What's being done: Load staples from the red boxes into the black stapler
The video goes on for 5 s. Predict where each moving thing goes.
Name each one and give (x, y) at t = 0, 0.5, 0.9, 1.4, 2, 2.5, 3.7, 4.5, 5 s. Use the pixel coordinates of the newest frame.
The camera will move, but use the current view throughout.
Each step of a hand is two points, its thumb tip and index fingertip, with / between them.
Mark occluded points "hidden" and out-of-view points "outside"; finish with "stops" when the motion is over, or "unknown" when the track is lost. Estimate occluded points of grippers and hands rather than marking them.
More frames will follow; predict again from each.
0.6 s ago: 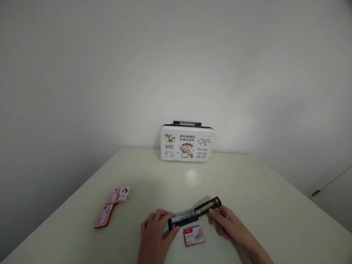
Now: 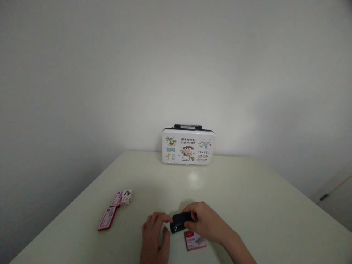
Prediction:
black stapler: (182, 221) (204, 218) (187, 222) (187, 223) (188, 224) (187, 225) (187, 226) (186, 224) (193, 225)
red staple box with staple picture: (195, 241) (165, 230) (180, 231) (233, 218) stops
red staple box with white label: (107, 218) (107, 218) (107, 218) (118, 229) (178, 232) (233, 214) stops
red staple box with white label: (117, 199) (117, 199) (117, 199) (117, 199) (117, 199) (116, 203) (178, 229) (176, 240) (186, 234)
small white box: (127, 197) (127, 197) (127, 197) (127, 197) (127, 197) (127, 197) (131, 195) (177, 214) (183, 209)
left hand: (170, 230)/(176, 223) (166, 234)/(172, 220) (178, 217)/(182, 215) (120, 227)/(118, 213) (186, 254)/(187, 225) (114, 208)/(118, 195) (130, 189)/(130, 189) (171, 208)/(173, 212) (185, 213)/(182, 223)
right hand: (189, 226)/(186, 221) (202, 212)/(201, 208) (187, 216)/(187, 211) (187, 218)/(187, 212) (188, 219)/(188, 212) (187, 219)/(187, 213) (187, 221)/(186, 214) (183, 241)/(187, 217) (190, 250)/(186, 227)

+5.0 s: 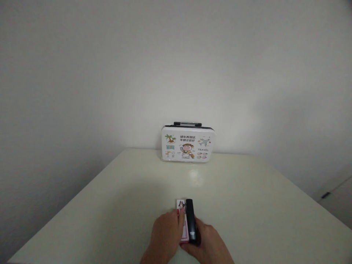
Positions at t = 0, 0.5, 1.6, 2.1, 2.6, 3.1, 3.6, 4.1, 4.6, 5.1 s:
black stapler: (191, 221) (239, 201) (239, 202) (239, 202) (239, 202) (239, 202) (239, 202) (239, 202) (238, 201) (185, 205)
red staple box with white label: (184, 230) (235, 208) (234, 206) (234, 206) (234, 206) (234, 206) (234, 206) (234, 206) (233, 206) (171, 212)
small white box: (181, 205) (223, 190) (224, 192) (224, 192) (224, 192) (224, 192) (224, 192) (224, 192) (224, 191) (173, 196)
left hand: (184, 209)/(180, 219) (231, 191)/(224, 199) (164, 228)/(166, 208) (165, 228)/(165, 208) (164, 229)/(165, 209) (164, 229)/(165, 209) (164, 230)/(165, 210) (165, 229)/(165, 209) (164, 230)/(165, 210) (175, 212)/(170, 200)
right hand: (187, 245)/(185, 223) (245, 220)/(243, 201) (190, 228)/(191, 208) (190, 228)/(191, 208) (190, 229)/(190, 208) (190, 228)/(191, 208) (190, 228)/(190, 208) (194, 227)/(193, 210) (237, 192)/(234, 183) (184, 199)/(188, 188)

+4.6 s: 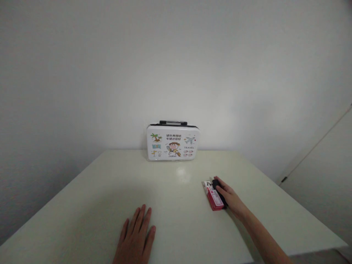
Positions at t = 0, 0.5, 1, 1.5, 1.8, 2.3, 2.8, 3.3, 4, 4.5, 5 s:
black stapler: (220, 192) (172, 203) (181, 211) (182, 211) (183, 211) (183, 211) (182, 210) (182, 209) (174, 207) (185, 209) (185, 209)
red staple box with staple picture: (213, 205) (213, 205) (213, 205) (213, 205) (213, 205) (213, 205) (213, 205) (194, 216) (164, 233) (164, 233) (173, 230)
red staple box with white label: (214, 201) (214, 201) (214, 201) (214, 201) (214, 201) (154, 213) (126, 203) (119, 225) stops
red staple box with white label: (216, 197) (158, 212) (140, 211) (142, 209) (143, 207) (139, 203) (136, 199) stops
small white box: (208, 185) (160, 195) (159, 196) (159, 196) (159, 196) (159, 196) (159, 196) (162, 190) stops
left hand: (151, 231)/(152, 211) (162, 212)/(157, 200) (146, 205)/(144, 203) (145, 206)/(142, 203) (138, 203)/(141, 203) (157, 212)/(155, 203) (133, 199)/(127, 193) (159, 213)/(158, 198) (164, 242)/(168, 218) (158, 246)/(160, 230) (160, 246)/(163, 225)
right hand: (219, 185)/(217, 177) (171, 197)/(175, 186) (181, 204)/(186, 192) unknown

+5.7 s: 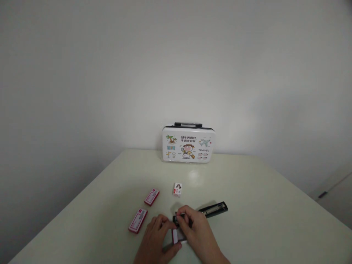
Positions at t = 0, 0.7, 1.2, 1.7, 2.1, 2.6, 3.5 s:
black stapler: (205, 212) (205, 212) (199, 214) (185, 214) (187, 214) (188, 195) (140, 206)
red staple box with staple picture: (179, 235) (186, 234) (188, 234) (186, 238) (148, 224) (162, 212) hidden
red staple box with white label: (138, 220) (138, 220) (138, 220) (138, 220) (140, 220) (157, 216) hidden
red staple box with white label: (152, 197) (152, 197) (152, 197) (152, 197) (152, 197) (156, 194) (127, 197)
small white box: (178, 189) (178, 189) (178, 189) (178, 189) (178, 189) (177, 189) (133, 196)
left hand: (177, 245)/(177, 230) (180, 253)/(182, 228) (188, 248)/(186, 221) (183, 249)/(182, 233) (150, 222)/(141, 210) (164, 213)/(161, 191) (130, 210)/(135, 197)
right hand: (179, 218)/(177, 221) (195, 236)/(198, 244) (211, 209)/(207, 207) (191, 218)/(190, 212) (193, 217)/(194, 213) (186, 190)/(190, 184) (138, 205)/(139, 197)

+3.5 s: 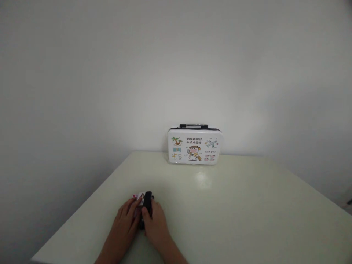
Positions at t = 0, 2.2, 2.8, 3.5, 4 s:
left hand: (138, 212)/(142, 199) (193, 230)/(192, 209) (178, 226)/(178, 208) (180, 229)/(178, 209) (180, 228)/(180, 210)
right hand: (145, 207)/(147, 199) (199, 230)/(198, 210) (199, 229)/(198, 210) (200, 228)/(199, 208) (198, 227)/(199, 208)

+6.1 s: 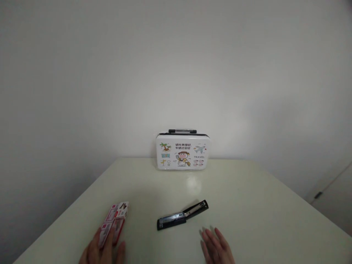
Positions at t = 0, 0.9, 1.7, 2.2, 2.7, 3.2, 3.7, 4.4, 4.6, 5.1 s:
black stapler: (183, 216) (183, 216) (183, 216) (184, 224) (185, 227) (189, 226) (177, 230) (197, 227) (193, 236) (183, 235)
red staple box with staple picture: (119, 234) (175, 254) (187, 251) (186, 254) (186, 254) (186, 254) (186, 254) (159, 235) (162, 241) (172, 244)
right hand: (218, 237)/(213, 228) (189, 248)/(183, 251) (193, 261)/(189, 249) (179, 232)/(176, 231) (179, 233)/(176, 228) (196, 230)/(201, 241) (182, 239)/(180, 228) (195, 225)/(195, 219) (192, 232)/(192, 224) (180, 232)/(182, 224)

